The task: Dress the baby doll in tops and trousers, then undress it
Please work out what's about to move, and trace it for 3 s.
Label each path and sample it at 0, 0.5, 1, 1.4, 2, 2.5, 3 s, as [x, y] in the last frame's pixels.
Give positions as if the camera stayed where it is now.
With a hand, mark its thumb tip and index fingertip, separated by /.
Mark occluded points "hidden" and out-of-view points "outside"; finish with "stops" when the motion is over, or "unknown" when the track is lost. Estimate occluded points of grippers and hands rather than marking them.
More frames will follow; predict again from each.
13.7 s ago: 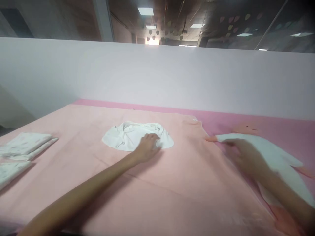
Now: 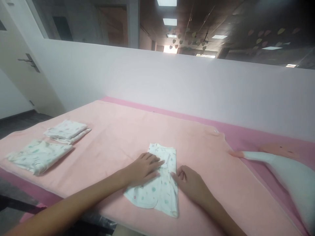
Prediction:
white patterned baby top: [157, 180] [156, 179] [149, 175] [156, 180] [157, 180] [156, 179] [163, 160]
left hand: [159, 174]/[166, 164] [167, 155]/[165, 164] [172, 161]/[159, 160] [174, 157]/[161, 160] [147, 157]/[146, 156] [131, 198]/[140, 196] [151, 142]/[149, 148]
right hand: [173, 173]/[180, 180] [167, 184]/[175, 183] [150, 188]/[149, 176] [175, 202]/[180, 190] [187, 193]/[180, 185] [181, 206]/[167, 203] [182, 160]/[183, 166]

